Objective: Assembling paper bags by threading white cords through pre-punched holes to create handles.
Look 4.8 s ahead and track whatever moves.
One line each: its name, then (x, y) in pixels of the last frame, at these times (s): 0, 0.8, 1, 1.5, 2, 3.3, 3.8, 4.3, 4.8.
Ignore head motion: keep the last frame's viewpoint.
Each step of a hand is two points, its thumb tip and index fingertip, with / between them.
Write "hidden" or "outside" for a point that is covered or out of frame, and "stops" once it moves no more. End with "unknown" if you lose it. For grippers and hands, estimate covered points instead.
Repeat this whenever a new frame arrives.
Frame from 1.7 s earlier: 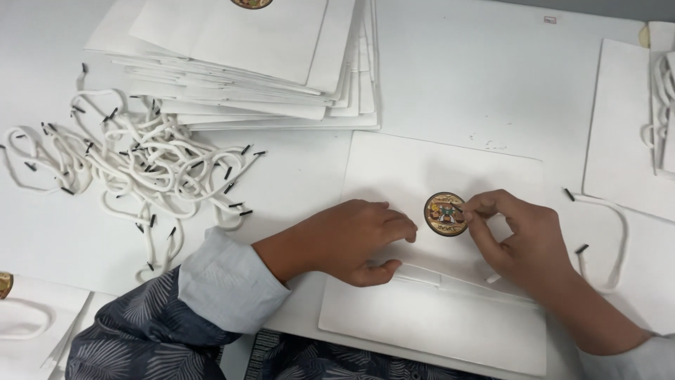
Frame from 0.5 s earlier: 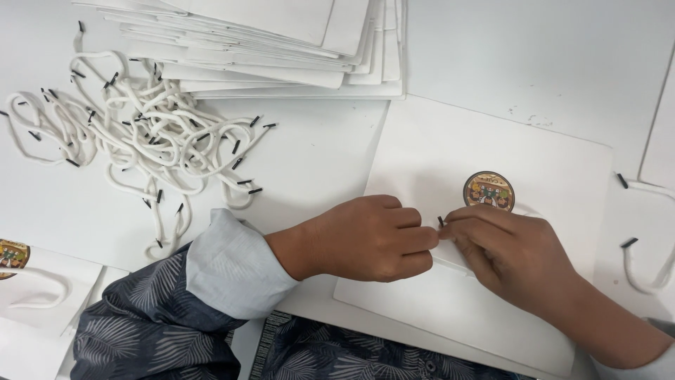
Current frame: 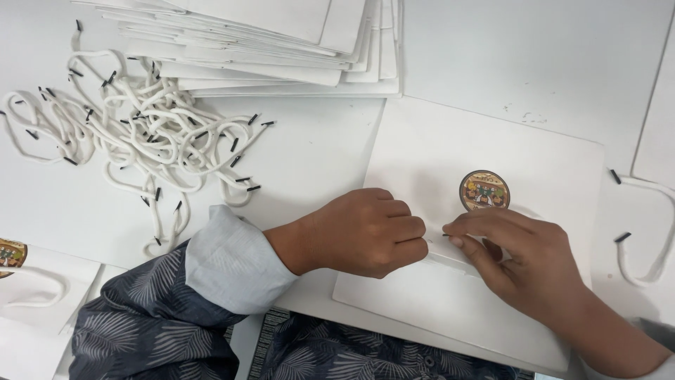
white paper bag with round logo: (481, 198) (484, 200) (482, 200) (483, 202) (484, 202) (475, 198) (461, 192) (463, 186) (450, 168)
white cord with black tips: (500, 230) (498, 229) (520, 212) (522, 213) (527, 215) (503, 196) (491, 190) (495, 184) (483, 167)
white cord with black tips: (669, 253) (669, 253) (669, 253) (669, 253) (669, 253) (669, 253) (671, 263) outside (646, 337)
left hand: (412, 244)/(395, 245) (420, 245)/(414, 243) (420, 240)/(416, 241) (434, 263)/(410, 245) (422, 249)/(412, 249) (399, 264)/(400, 246) (460, 296)/(463, 266) (481, 257)/(498, 243) (469, 231)/(506, 232)
right hand: (456, 239)/(455, 233) (447, 264)/(439, 239) (453, 249)/(442, 233) (449, 248)/(443, 235) (451, 251)/(440, 237) (600, 192)/(578, 158) (607, 183)/(610, 174) (639, 181)/(648, 183) (545, 273)/(550, 283)

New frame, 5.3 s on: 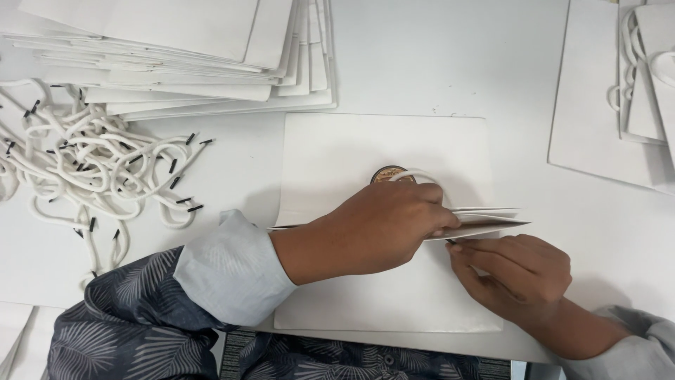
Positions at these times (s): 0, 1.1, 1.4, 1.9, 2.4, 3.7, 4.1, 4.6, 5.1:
white paper bag with round logo: (390, 172) (387, 172) (384, 172) (384, 173) (386, 175) (405, 180) (406, 177) (404, 181) (419, 180)
white cord with black tips: (416, 172) (411, 167) (409, 164) (410, 166) (410, 170) (429, 170) (428, 169) (427, 172) (440, 170)
white cord with black tips: (512, 269) (535, 239) (537, 241) (542, 244) (538, 252) (496, 299) (444, 288) (421, 268) (428, 274)
left hand: (428, 229)/(450, 229) (429, 241)/(427, 238) (420, 238)/(421, 232) (418, 241)/(415, 238) (405, 254)/(395, 254) (362, 232)/(374, 217) (381, 221)/(383, 212) (396, 249)/(403, 241) (394, 214)/(383, 222)
right hand: (453, 247)/(465, 255) (449, 245)/(460, 242) (445, 247)/(456, 236) (451, 250)/(453, 236) (456, 273)/(449, 241) (478, 310)/(471, 299) (483, 295)/(477, 287) (412, 277)/(415, 276) (409, 263)/(411, 267)

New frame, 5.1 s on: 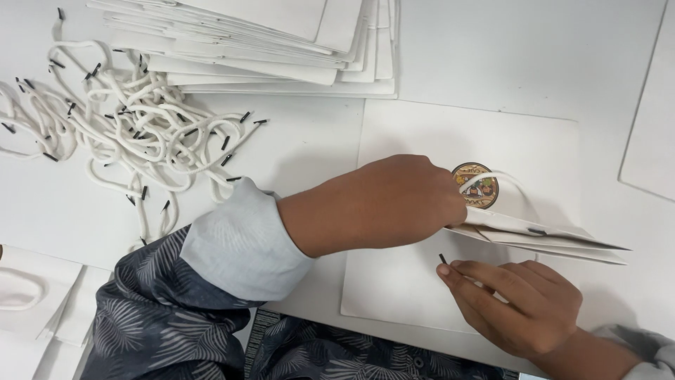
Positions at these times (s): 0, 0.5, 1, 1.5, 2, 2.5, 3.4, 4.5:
white paper bag with round logo: (472, 182) (471, 182) (470, 182) (468, 182) (468, 181) (464, 174) (459, 169) (442, 169)
white cord with black tips: (498, 174) (497, 176) (495, 177) (493, 176) (494, 175) (493, 165) (490, 158) (496, 189)
white cord with black tips: (487, 287) (477, 271) (472, 271) (469, 273) (462, 269) (462, 272) (460, 273) (494, 265)
left hand: (439, 215)/(426, 221) (436, 219)/(420, 223) (424, 231)/(417, 233) (421, 228)/(417, 230) (414, 242)/(419, 241) (411, 243)/(419, 241) (411, 236)/(410, 234) (447, 251)/(469, 217)
right hand: (448, 268)/(451, 273) (436, 247)/(444, 255) (437, 249)/(447, 253) (434, 251)/(453, 253) (433, 253)/(454, 246) (435, 259)/(448, 253) (429, 256)/(439, 245) (507, 269)/(518, 275)

